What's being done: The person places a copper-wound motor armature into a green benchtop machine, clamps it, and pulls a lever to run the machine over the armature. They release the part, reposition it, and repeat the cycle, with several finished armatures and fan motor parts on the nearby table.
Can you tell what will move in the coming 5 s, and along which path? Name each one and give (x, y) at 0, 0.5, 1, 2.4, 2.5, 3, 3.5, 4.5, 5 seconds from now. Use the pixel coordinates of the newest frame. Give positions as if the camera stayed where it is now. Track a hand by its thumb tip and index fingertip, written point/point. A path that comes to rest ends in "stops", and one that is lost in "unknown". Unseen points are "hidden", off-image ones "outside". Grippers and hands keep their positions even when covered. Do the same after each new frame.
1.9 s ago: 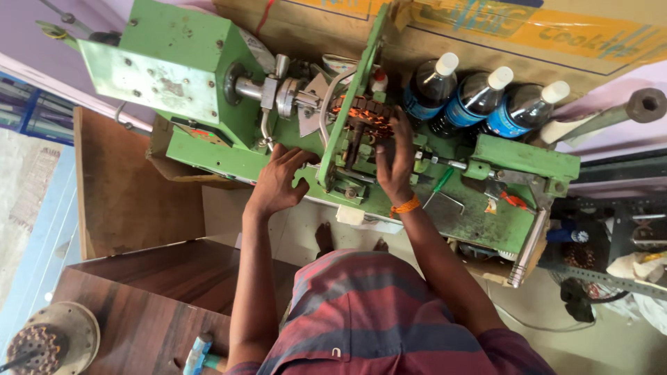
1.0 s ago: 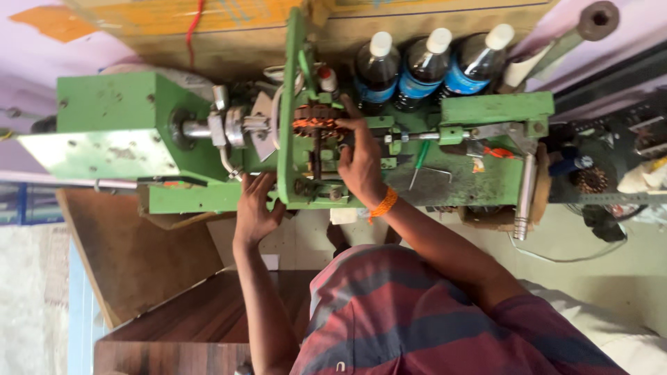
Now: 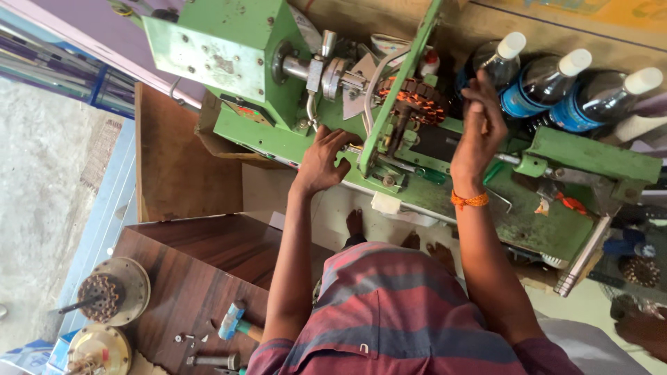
left hand: (344, 164)/(358, 144) (343, 163)/(358, 142) (347, 163)/(360, 143) (356, 154)/(362, 134) (357, 156)/(361, 128) (334, 64)/(335, 52) (341, 73)/(339, 70) (351, 167)/(357, 146) (355, 157)/(362, 145)
right hand: (477, 106)/(467, 93) (477, 82)/(456, 71) (437, 66)/(424, 65) (449, 68)/(436, 63) (450, 67)/(436, 62) (453, 66)/(438, 65) stops

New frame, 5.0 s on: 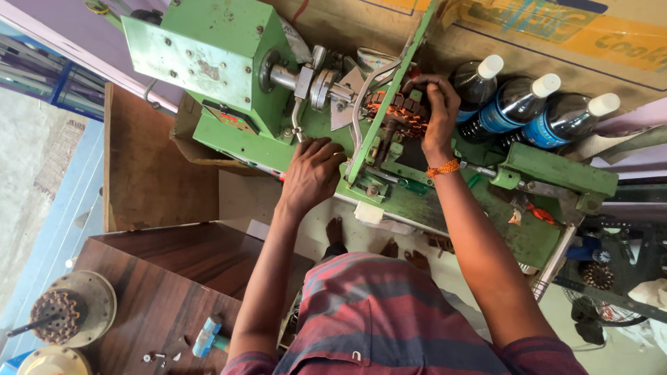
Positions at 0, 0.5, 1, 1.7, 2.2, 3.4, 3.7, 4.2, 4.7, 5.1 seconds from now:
left hand: (337, 168)/(345, 156) (283, 196)/(278, 187) (299, 189)/(285, 180) (295, 192)/(275, 185) (290, 188)/(291, 176) (341, 247)/(341, 241) (330, 236)/(330, 232) (338, 233)/(338, 228) (364, 265)/(371, 257) (361, 263)/(366, 256)
right hand: (432, 85)/(418, 85) (433, 83)/(418, 84) (433, 86)/(421, 88) (419, 90)/(408, 89) (426, 89)/(413, 87) (428, 85)/(415, 85) stops

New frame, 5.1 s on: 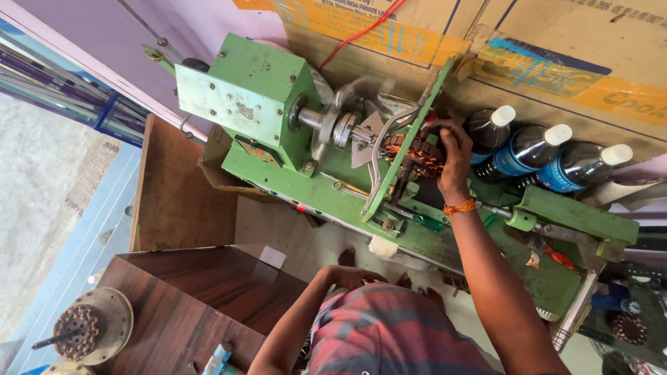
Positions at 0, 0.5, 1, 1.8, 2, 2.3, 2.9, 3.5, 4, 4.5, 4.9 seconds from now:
left hand: (372, 298)/(378, 291) (371, 298)/(374, 290) (369, 297)/(370, 286) (360, 277)/(357, 266) (360, 277)/(357, 267) (359, 273)/(357, 260) (352, 279)/(349, 270) stops

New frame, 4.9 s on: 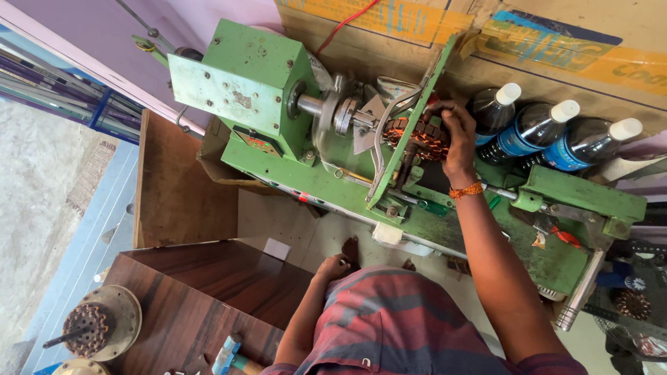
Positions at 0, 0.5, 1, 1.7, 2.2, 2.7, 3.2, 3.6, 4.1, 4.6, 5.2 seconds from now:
steel lever handle: (580, 290) (580, 290) (580, 290) (580, 290) (580, 290) (580, 290) (580, 290) (580, 290) hidden hidden (594, 283)
left hand: (357, 263)/(354, 255) (358, 263)/(355, 256) (358, 264)/(355, 257) (389, 280)/(405, 266) (383, 279)/(397, 264) (383, 284)/(387, 263) (348, 255)/(348, 245) (335, 245)/(330, 238) (328, 224)/(327, 218) (374, 185)/(374, 158) (358, 224)/(368, 190)
right hand: (446, 111)/(434, 110) (445, 110)/(432, 111) (444, 111)/(432, 111) (446, 109)/(434, 107) (446, 114)/(434, 109) (442, 111)/(430, 112) (448, 114)/(449, 92) (455, 118)/(448, 112) (455, 114)/(449, 101) (602, 174)/(595, 168) (598, 299)/(597, 312)

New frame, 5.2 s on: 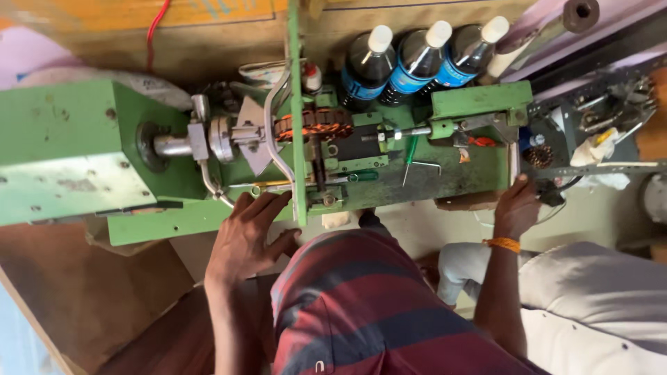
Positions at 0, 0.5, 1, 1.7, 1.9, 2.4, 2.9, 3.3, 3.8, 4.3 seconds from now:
copper-wound motor armature: (315, 125) (315, 125) (315, 125) (336, 106) (341, 105) (344, 110) (345, 112) (340, 108) (330, 95) (341, 106)
steel lever handle: (514, 167) (524, 152) (537, 134) hidden hidden hidden hidden hidden hidden hidden
left hand: (296, 233)/(288, 194) (300, 232)/(286, 191) (299, 228)/(291, 185) (297, 212)/(276, 186) (258, 193)/(238, 185) (341, 129)/(332, 115) (341, 135)/(340, 125) (262, 186)/(260, 175) (239, 189)/(257, 173) (274, 185)/(269, 169)

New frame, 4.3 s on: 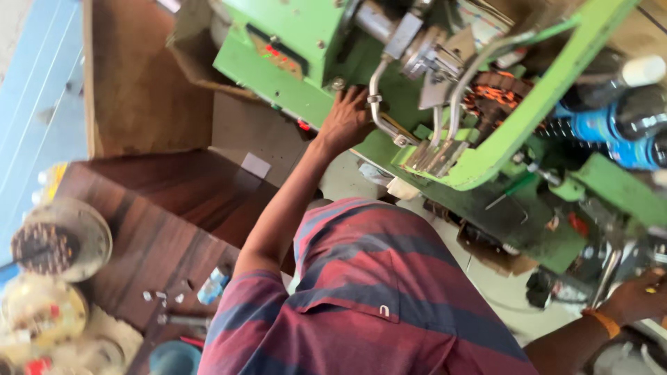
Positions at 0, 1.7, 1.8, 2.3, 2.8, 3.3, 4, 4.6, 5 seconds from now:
copper-wound motor armature: (500, 100) (500, 100) (500, 100) (494, 91) (489, 87) (488, 83) (489, 82) (488, 71) (486, 65)
steel spindle with curved winding arm: (403, 35) (403, 35) (403, 35) (403, 35) (398, 35) (403, 33) (403, 23) stops
left hand: (374, 123)/(382, 106) (349, 93)/(364, 102) (355, 83)/(372, 91) (403, 17)/(411, 0) (378, 38)/(385, 33) (437, 1)/outside (405, 166)/(424, 129) (418, 156)/(430, 122) (387, 143)/(391, 109)

